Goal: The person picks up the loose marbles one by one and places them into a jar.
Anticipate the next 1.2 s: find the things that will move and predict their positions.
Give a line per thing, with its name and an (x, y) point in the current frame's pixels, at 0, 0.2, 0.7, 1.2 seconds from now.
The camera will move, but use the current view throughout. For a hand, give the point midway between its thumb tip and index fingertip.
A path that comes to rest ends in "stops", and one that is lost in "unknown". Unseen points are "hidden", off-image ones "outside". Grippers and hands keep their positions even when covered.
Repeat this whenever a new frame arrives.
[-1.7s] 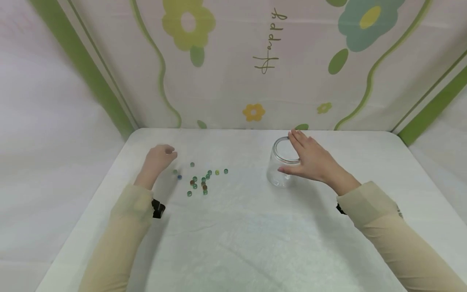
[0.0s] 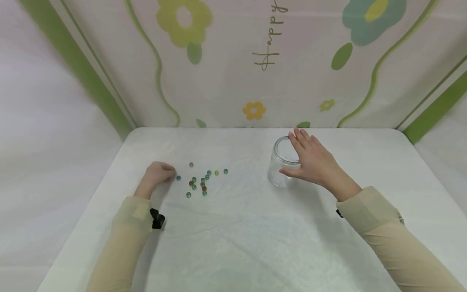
light green glass marble: (174, 173) (175, 172) (180, 166) (197, 157)
left hand: (172, 173) (171, 171) (178, 161) (196, 151)

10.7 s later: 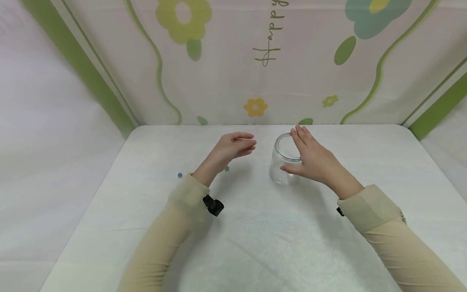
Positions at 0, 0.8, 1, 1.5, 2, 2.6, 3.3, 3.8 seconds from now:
left hand: (253, 139) (192, 154) (185, 157) (174, 165) (175, 170) (178, 172) (181, 168) unknown

